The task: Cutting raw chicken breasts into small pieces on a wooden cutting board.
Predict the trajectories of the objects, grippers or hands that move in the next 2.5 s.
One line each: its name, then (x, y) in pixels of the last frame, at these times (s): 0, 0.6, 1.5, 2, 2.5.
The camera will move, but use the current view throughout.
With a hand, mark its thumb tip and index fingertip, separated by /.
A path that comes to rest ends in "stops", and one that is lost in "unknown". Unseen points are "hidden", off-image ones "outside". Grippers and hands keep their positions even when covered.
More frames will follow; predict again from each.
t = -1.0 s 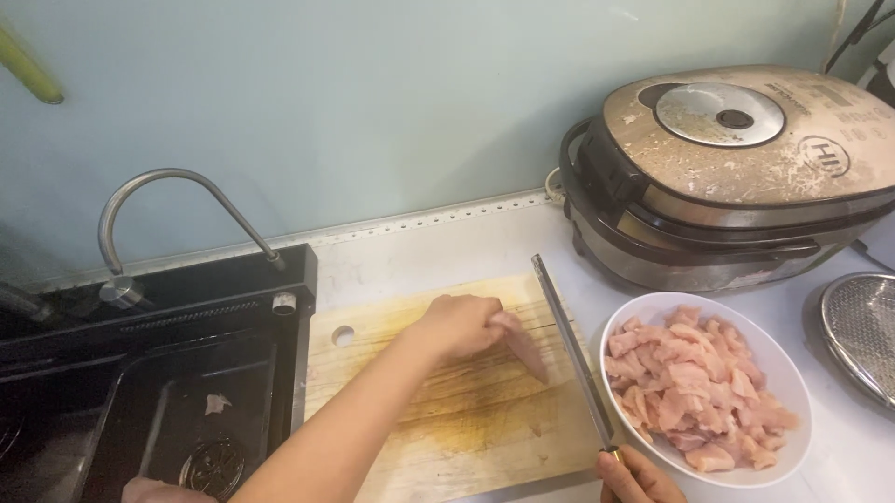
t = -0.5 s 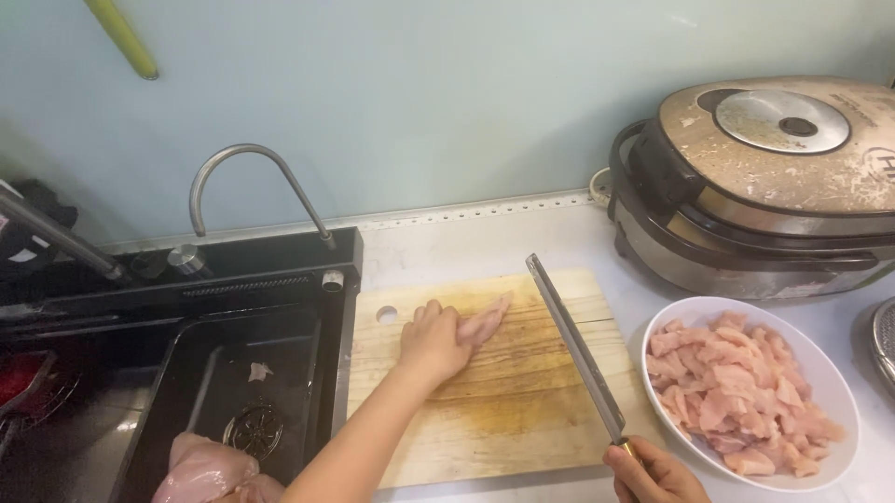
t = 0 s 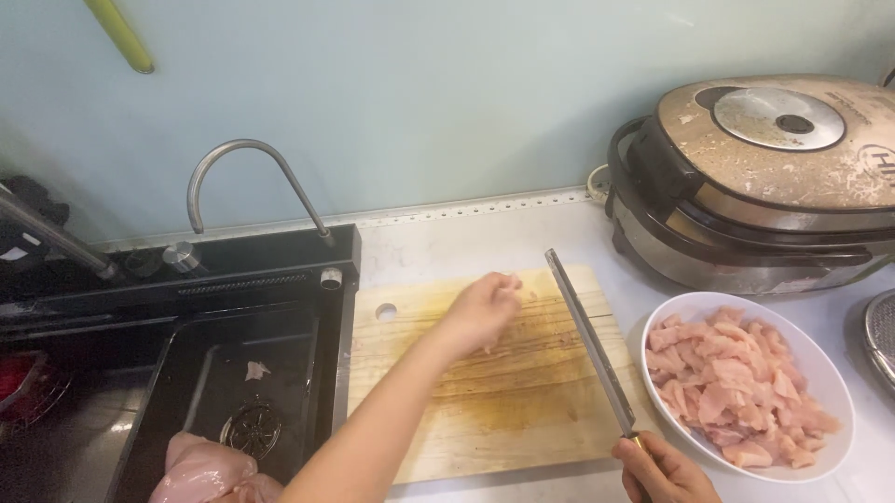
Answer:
long kitchen knife with dark handle: (603, 369) (562, 385) (530, 380) (498, 339) (506, 371)
strip of raw chicken: (501, 316) (489, 319) (490, 333) (482, 339) (475, 344)
raw chicken slice: hidden (540, 350) (568, 322) stops
left hand: (517, 292)/(517, 295) (487, 337)/(472, 322) (470, 323)/(464, 321) (476, 324)/(472, 312) (461, 326)/(454, 325)
right hand: (625, 447)/(621, 456) (608, 442)/(594, 475) (560, 418)/(558, 456) (512, 347)/(515, 384) (536, 396)/(538, 439)

